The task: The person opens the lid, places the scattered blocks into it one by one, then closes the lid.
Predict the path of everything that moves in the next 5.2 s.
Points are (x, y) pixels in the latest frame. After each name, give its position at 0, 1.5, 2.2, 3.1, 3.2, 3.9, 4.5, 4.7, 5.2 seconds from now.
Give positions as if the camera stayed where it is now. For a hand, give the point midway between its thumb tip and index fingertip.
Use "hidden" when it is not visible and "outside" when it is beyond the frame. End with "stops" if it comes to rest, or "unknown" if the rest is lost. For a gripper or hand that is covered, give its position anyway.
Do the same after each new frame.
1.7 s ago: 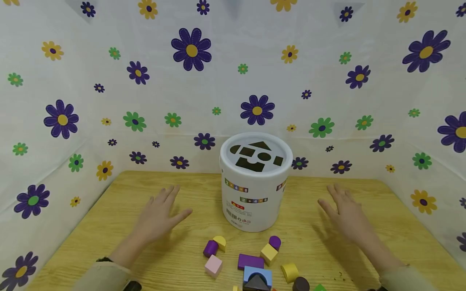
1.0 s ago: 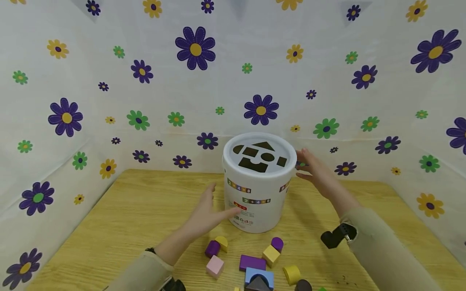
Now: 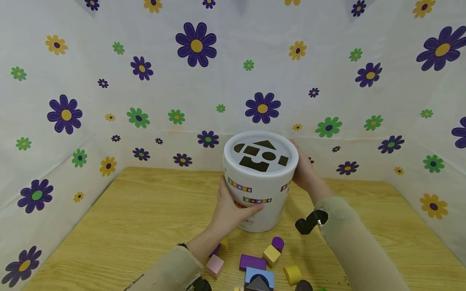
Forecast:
white plastic toy bucket: (258, 193) (249, 196) (240, 197) (232, 197) (229, 197) (196, 190) (166, 188) (159, 188) (145, 188)
white shape-sorter lid: (261, 154) (250, 156) (242, 157) (233, 158) (231, 157) (192, 149) (158, 148) (148, 148) (137, 148)
left hand: (244, 185) (230, 180) (219, 180) (209, 179) (207, 178) (172, 174) (141, 172) (133, 174) (120, 173)
right hand: (284, 141) (282, 158) (267, 173) (259, 174) (257, 173) (222, 163) (191, 158) (182, 158) (170, 158)

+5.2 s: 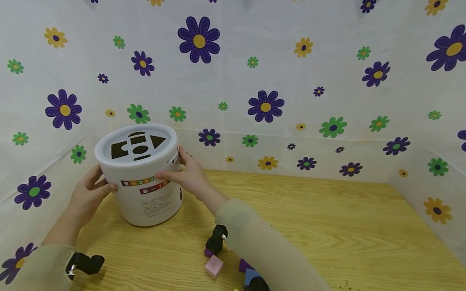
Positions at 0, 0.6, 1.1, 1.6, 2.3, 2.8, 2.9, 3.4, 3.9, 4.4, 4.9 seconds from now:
white shape-sorter lid: (136, 145) (130, 146) (129, 146) (131, 146) (131, 146) (130, 146) (129, 146) (130, 146) (130, 147) (128, 134) (129, 132)
left hand: (119, 170) (114, 169) (113, 172) (121, 178) (123, 180) stops
right hand: (170, 156) (166, 159) (166, 162) (181, 172) (168, 160) (153, 161) (152, 161) (149, 160) (149, 156) (148, 151) (149, 159)

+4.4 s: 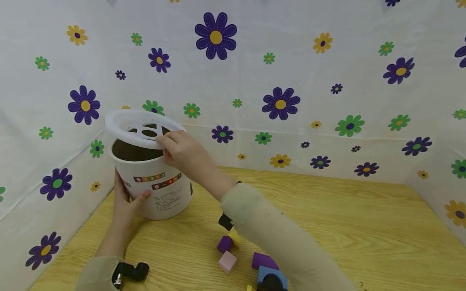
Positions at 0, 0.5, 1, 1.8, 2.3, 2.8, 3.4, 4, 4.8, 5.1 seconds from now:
white shape-sorter lid: (146, 129) (146, 128) (184, 134) (278, 169) (315, 185) (341, 197) (356, 204) (357, 210) stops
right hand: (165, 147) (166, 154) (196, 163) (277, 197) (309, 210) (333, 219) (348, 225) (350, 229) (311, 214) (292, 225)

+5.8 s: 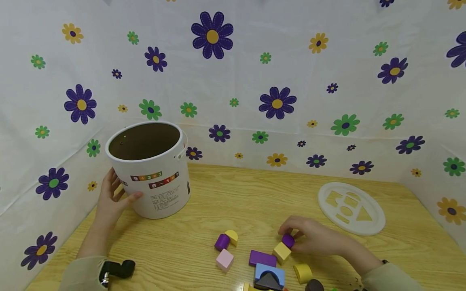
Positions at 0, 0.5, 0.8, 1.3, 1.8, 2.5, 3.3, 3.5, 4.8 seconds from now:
purple cylinder block: (288, 241) (287, 237) (280, 226) (259, 204) (237, 186) (194, 161) (161, 140) (158, 141) hidden
right hand: (285, 239) (282, 235) (278, 224) (258, 203) (237, 185) (194, 160) (162, 140) (159, 141) (158, 145)

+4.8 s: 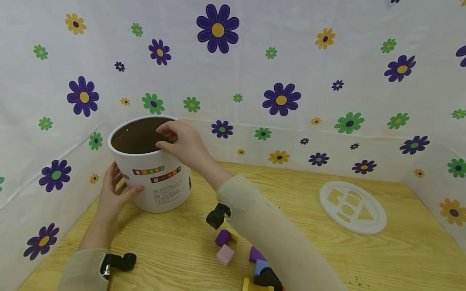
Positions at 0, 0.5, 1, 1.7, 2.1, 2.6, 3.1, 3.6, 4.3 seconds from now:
yellow semicircle block: (232, 232) (232, 232) (232, 232) (232, 232) (232, 231) (232, 231) (230, 222) (219, 200) (198, 171)
right hand: (161, 139) (190, 167) (215, 200) (232, 226) (233, 231) (232, 230) (231, 221) (220, 201) (201, 171)

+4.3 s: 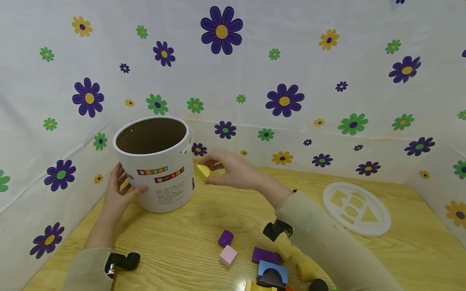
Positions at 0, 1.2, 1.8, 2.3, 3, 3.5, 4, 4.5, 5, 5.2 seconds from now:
yellow semicircle block: (202, 172) (166, 134) (163, 138) (162, 140) hidden hidden hidden hidden hidden hidden
right hand: (205, 173) (169, 137) (164, 141) (164, 141) (181, 164) (209, 217) (223, 231) (228, 235) (227, 234) (226, 230)

